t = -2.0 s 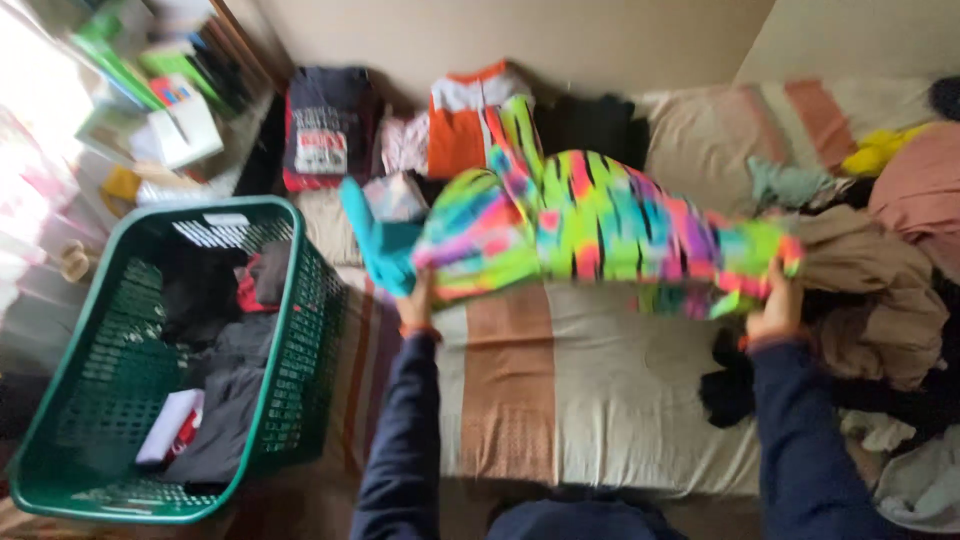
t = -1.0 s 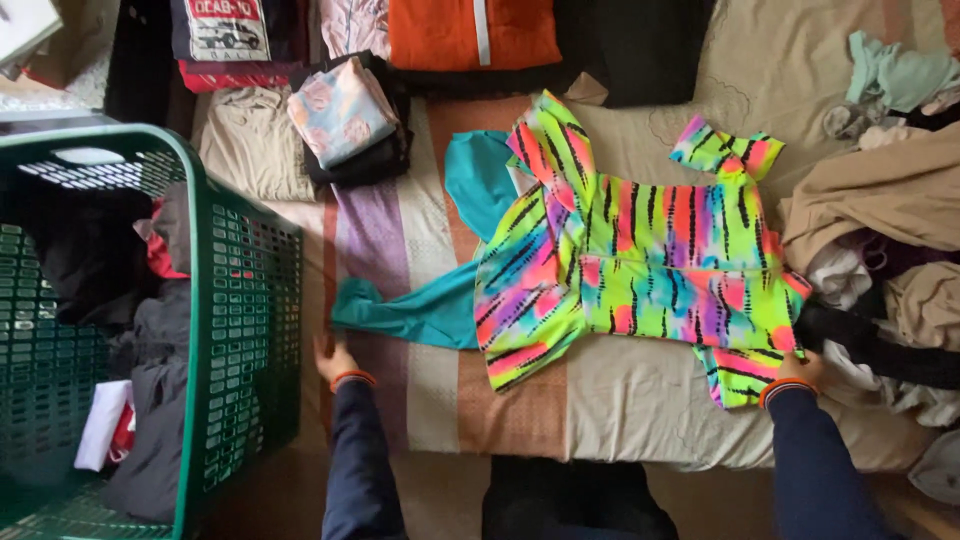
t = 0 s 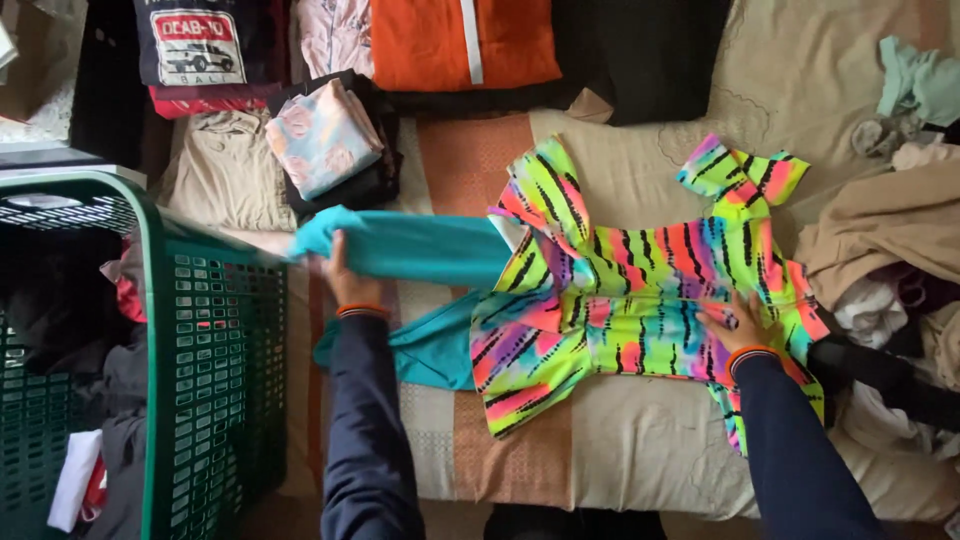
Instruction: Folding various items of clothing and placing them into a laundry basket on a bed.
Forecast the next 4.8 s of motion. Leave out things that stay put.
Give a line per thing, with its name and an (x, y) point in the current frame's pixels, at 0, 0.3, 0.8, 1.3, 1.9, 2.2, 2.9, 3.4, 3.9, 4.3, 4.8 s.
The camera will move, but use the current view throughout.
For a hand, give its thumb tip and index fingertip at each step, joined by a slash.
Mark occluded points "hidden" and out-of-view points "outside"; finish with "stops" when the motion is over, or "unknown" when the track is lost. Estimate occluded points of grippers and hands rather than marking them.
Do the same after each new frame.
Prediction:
left hand: (339, 232)/(333, 221) (305, 268)/(286, 260) (428, 226)/(429, 215) (405, 277)/(408, 270) (435, 296)/(433, 279) (709, 319)/(690, 292) (813, 414)/(808, 395) (534, 286)/(533, 290) (442, 381)/(411, 397) (397, 322)/(406, 309) (735, 382)/(724, 352)
right hand: (696, 316)/(732, 282) (726, 297)/(735, 281) (771, 232)/(772, 230) (794, 267)/(793, 257) (782, 286)/(782, 276) (766, 343)/(754, 336) (797, 256)/(784, 262) (804, 249)/(797, 251) (795, 342)/(811, 342) (852, 276)/(833, 277) (808, 283)/(798, 271)

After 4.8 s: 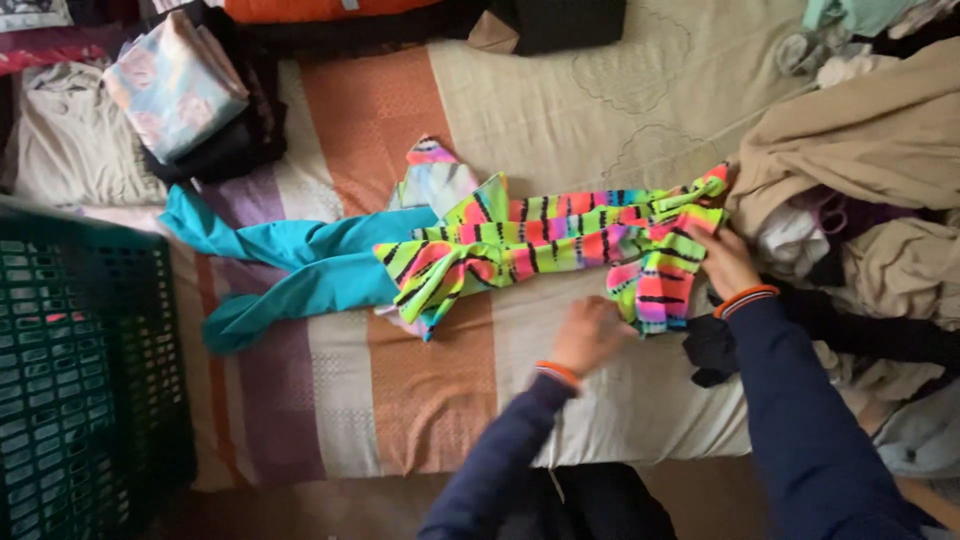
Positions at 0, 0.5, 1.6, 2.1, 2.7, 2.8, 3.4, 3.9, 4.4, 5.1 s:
neon striped outfit with teal leggings: (495, 252) (491, 246) (487, 249) (474, 233) (509, 220) (499, 229) (526, 231) (543, 232) (532, 240) (542, 237)
left hand: (625, 337)/(614, 307) (551, 290)/(545, 275) (263, 327)/(268, 313) (235, 231)/(245, 219) (475, 234)/(477, 189) (526, 237)/(543, 194) (641, 212)/(631, 201) (437, 249)/(402, 228) (412, 257)/(404, 257) (451, 288)/(456, 258)
right hand: (695, 229)/(688, 216) (687, 222)/(683, 209) (452, 300)/(445, 258) (417, 272)/(420, 228) (556, 235)/(536, 230) (605, 227)/(568, 212) (673, 222)/(638, 206) (677, 206)/(697, 197) (640, 217)/(656, 191) (636, 219)/(651, 194)

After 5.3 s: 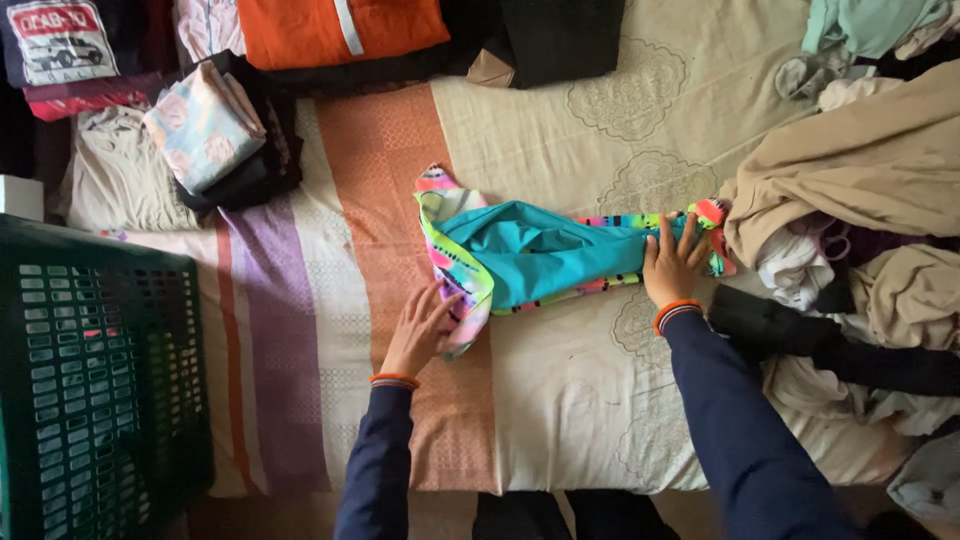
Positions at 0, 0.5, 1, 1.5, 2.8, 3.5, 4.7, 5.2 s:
neon striped outfit with teal leggings: (552, 260) (561, 253) (459, 293) (526, 258) (462, 392) (175, 433) outside (3, 368)
left hand: (442, 321)/(453, 292) (482, 266)/(427, 252) (407, 305)/(372, 268) (522, 302)/(514, 278) (329, 443)/(380, 373) (90, 501)/(211, 439) outside (83, 388)/(88, 366)
right hand: (647, 239)/(663, 214) (659, 237)/(682, 210) (485, 304)/(486, 271) (552, 273)/(557, 251) (539, 351)/(502, 345) (253, 518)/(232, 434) outside outside

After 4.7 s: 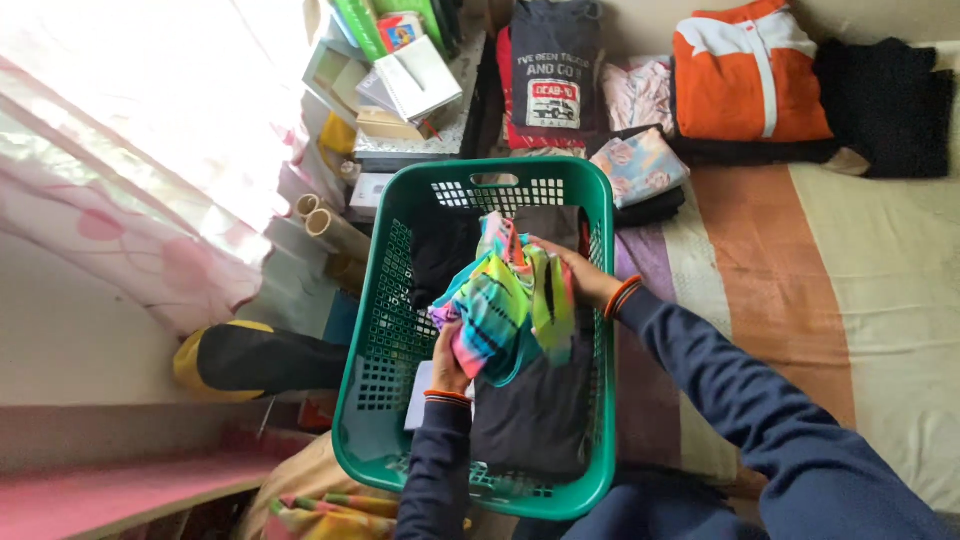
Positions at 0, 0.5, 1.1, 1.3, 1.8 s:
neon striped outfit with teal leggings: (502, 300) (511, 316) (525, 282) (538, 289) (538, 281)
left hand: (457, 322)/(470, 308) (558, 344)/(553, 330) (525, 288)/(508, 264) (515, 298)/(506, 277) (524, 306)/(511, 283)
right hand: (545, 245)/(523, 242) (494, 295)/(481, 287) (552, 306)/(541, 263) (570, 324)/(557, 289) (571, 317)/(561, 284)

